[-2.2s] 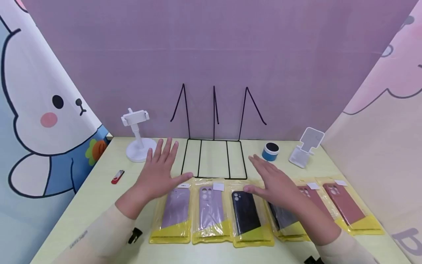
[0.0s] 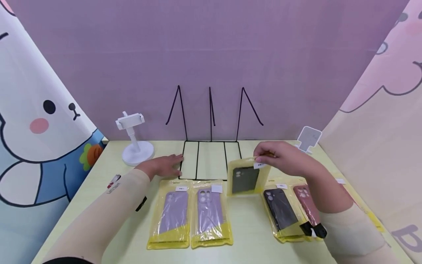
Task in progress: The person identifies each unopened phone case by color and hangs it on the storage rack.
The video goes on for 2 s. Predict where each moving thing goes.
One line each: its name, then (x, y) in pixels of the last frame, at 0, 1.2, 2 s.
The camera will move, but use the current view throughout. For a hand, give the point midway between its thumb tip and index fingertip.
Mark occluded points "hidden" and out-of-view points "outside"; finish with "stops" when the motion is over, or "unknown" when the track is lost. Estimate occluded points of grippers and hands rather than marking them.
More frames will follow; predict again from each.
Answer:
black phone case in yellow pouch: (246, 178) (249, 145) (244, 126)
right hand: (255, 161) (263, 122) (255, 103)

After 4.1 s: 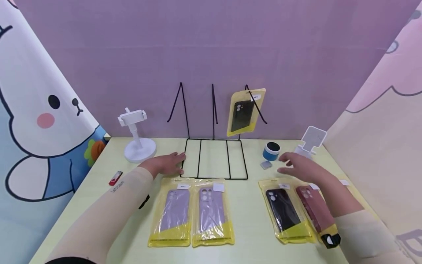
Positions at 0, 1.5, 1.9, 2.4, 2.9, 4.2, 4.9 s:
black phone case in yellow pouch: (284, 210) (269, 188) (262, 166) (260, 152) (255, 146) (248, 125) (247, 125)
right hand: (277, 166) (276, 166) (276, 155) (272, 136) (266, 123) (261, 101) (284, 129)

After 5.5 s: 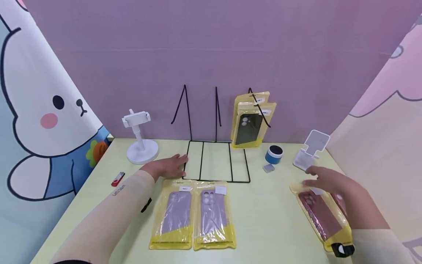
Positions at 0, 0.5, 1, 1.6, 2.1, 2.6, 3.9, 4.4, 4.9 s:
red phone case in yellow pouch: (320, 215) (320, 216) (317, 217) (300, 202) (283, 200) (253, 177) (220, 147) (212, 134) (211, 125)
right hand: (302, 179) (310, 193) (308, 193) (288, 178) (273, 168) (256, 153) (226, 120) (224, 111) (222, 102)

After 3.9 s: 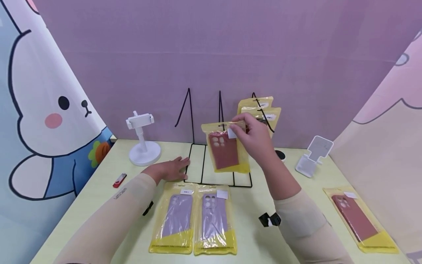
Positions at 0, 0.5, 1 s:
red phone case in yellow pouch: (226, 150) (217, 137) (217, 128)
right hand: (230, 124) (227, 114) (226, 105)

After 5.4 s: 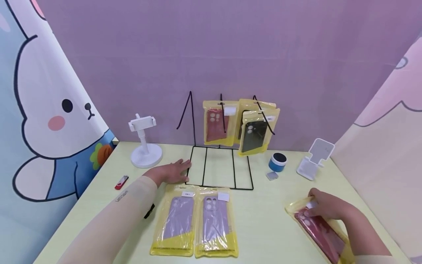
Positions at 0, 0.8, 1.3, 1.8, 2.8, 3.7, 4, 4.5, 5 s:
red phone case in yellow pouch: (321, 233) (279, 215) (252, 182) (234, 168) (220, 148) (218, 134) stops
right hand: (306, 206) (271, 182) (261, 168) (244, 142) (234, 126) (235, 114) (234, 112) (239, 133) (245, 181)

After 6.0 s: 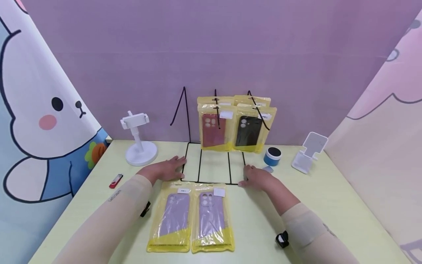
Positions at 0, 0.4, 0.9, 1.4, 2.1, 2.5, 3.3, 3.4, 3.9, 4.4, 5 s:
purple phone case in yellow pouch: (212, 216) (212, 216) (212, 216) (212, 216) (216, 219) (220, 224) (203, 172) (197, 169) (181, 149) (180, 144) (182, 133)
left hand: (184, 167) (189, 169) (199, 186) (198, 188) (205, 182) (212, 186) (192, 154) (184, 146) (164, 127) (164, 122) (166, 111)

